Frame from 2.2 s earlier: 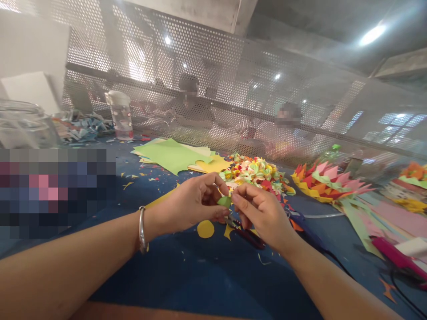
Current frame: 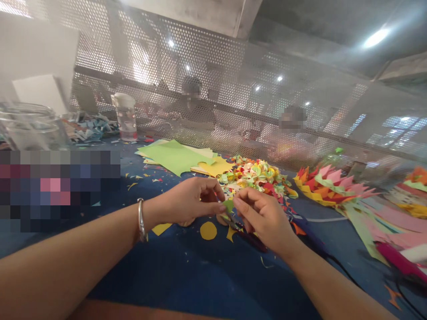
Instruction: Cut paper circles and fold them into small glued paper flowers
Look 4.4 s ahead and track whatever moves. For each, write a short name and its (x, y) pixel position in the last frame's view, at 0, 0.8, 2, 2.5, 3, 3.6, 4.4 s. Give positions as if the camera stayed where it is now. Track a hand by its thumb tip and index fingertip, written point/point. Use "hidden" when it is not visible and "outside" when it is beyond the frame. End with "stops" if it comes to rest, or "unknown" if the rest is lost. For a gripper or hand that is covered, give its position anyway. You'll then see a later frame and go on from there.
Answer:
small green paper circle: (230, 205) (224, 239) stops
small yellow paper circle: (208, 230) (210, 231) (221, 207) (219, 208) (226, 204) (226, 206) (226, 200)
left hand: (227, 210)/(222, 206) (211, 238)/(214, 223) (229, 216)/(232, 202) (226, 206)/(229, 191) (230, 206)/(231, 197) (228, 210)/(230, 189) (231, 204)/(232, 183)
right hand: (234, 200)/(237, 211) (233, 232)/(235, 238) (227, 220)/(219, 211) (229, 215)/(223, 217) (227, 212)/(228, 215) (227, 210)/(231, 213) (227, 204)/(234, 207)

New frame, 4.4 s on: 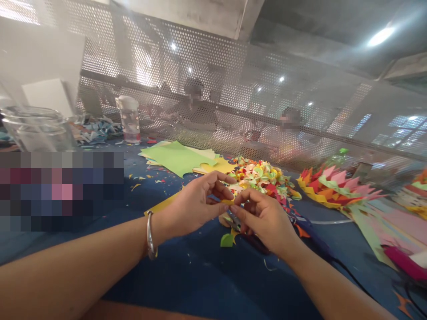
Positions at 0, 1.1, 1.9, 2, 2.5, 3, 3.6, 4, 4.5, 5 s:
small yellow paper circle: (228, 202) (232, 204) (223, 209) (221, 210) (225, 214) (225, 220) (224, 220) (225, 202) (226, 203) (231, 206)
left hand: (234, 206)/(234, 184) (231, 207)/(234, 190) (226, 216)/(231, 192) (225, 219)/(231, 193) (219, 219)/(227, 198) (219, 221)/(231, 207) (219, 223)/(226, 221) (228, 203)/(225, 202) (229, 201)/(221, 203) (233, 202)/(231, 202)
right hand: (230, 206)/(236, 209) (229, 207)/(237, 213) (224, 217)/(232, 221) (223, 216)/(231, 223) (227, 218)/(234, 224) (228, 226)/(231, 228) (231, 227)/(234, 229) (232, 216)/(231, 213) (233, 214)/(229, 213) (234, 209)/(234, 212)

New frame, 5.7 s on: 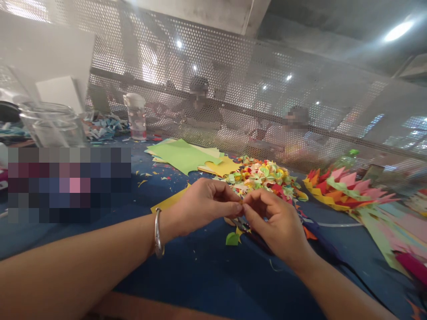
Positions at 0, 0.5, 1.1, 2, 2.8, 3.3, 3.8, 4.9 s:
left hand: (246, 210)/(241, 207) (244, 209)/(238, 208) (236, 210)/(236, 211) (244, 212)/(238, 218) (252, 212)/(238, 220) (242, 211)/(237, 203) (244, 213)/(236, 204) (238, 218)/(238, 216)

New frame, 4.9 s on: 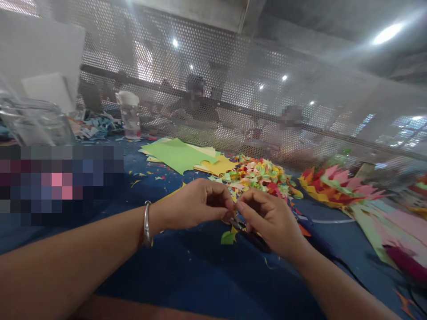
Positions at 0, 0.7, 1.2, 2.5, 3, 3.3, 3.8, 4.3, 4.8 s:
small yellow paper circle: (236, 210) (232, 202) (233, 201) (231, 205) (231, 205) (231, 204) (231, 206) (232, 207) (237, 200)
left hand: (233, 217)/(232, 215) (235, 206)/(229, 206) (232, 204)/(228, 204) (226, 208)/(227, 208) (234, 210)/(227, 215) (233, 213)/(229, 218) (235, 214)/(230, 221) (236, 214)/(236, 221) (228, 244)/(228, 231)
right hand: (237, 204)/(238, 211) (237, 210)/(237, 210) (236, 207)/(238, 208) (235, 207)/(235, 209) (235, 206)/(236, 208) (234, 206)/(235, 209) (234, 207)/(234, 207) (235, 206)/(239, 210) (242, 201)/(245, 204)

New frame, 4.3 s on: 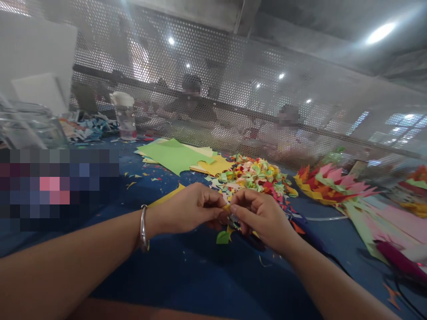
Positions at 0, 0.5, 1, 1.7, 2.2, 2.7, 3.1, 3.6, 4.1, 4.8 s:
small green paper circle: (222, 238) (224, 235) (224, 208) (228, 200) (226, 197) (224, 195) (226, 195) (230, 195) (231, 197) (227, 197)
small yellow paper circle: (226, 207) (231, 201) (233, 200) (230, 207) (228, 206) (227, 201) (227, 205) (228, 205) (227, 208) (225, 206)
left hand: (230, 214)/(230, 221) (223, 244)/(223, 231) (220, 209)/(220, 209) (230, 202)/(225, 196) (229, 200)/(222, 193) (226, 202)/(222, 191) (227, 206)/(225, 193) (229, 197)/(228, 194) (231, 203)/(228, 196) (229, 200)/(224, 194)
right hand: (229, 207)/(233, 211) (236, 201)/(239, 204) (237, 202)/(240, 206) (235, 206)/(236, 210) (234, 205)/(232, 204) (233, 205)/(230, 203) (231, 202)/(233, 203) (231, 201)/(236, 202) (230, 202)/(235, 207) (230, 202)/(232, 208)

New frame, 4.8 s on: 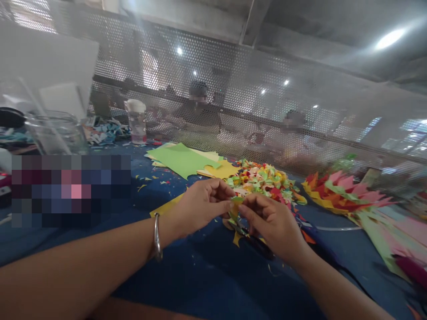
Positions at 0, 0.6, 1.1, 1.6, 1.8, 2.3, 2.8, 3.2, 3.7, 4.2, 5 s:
left hand: (239, 205)/(234, 199) (233, 202)/(234, 198) (236, 204)/(235, 202) (236, 206)/(234, 204) (234, 209)/(233, 206) (233, 209)/(231, 207) (236, 209)/(232, 205) (233, 215)/(236, 208) (238, 208)/(241, 202) (237, 206)/(238, 205) (229, 199)/(229, 202)
right hand: (239, 207)/(242, 214) (240, 205)/(243, 212) (241, 205)/(243, 212) (240, 208)/(240, 214) (241, 211)/(240, 214) (239, 212)/(239, 216) (241, 211)/(240, 216) (242, 209)/(240, 216) (246, 199)/(247, 211) (242, 202)/(242, 205) (321, 236)/(323, 238)

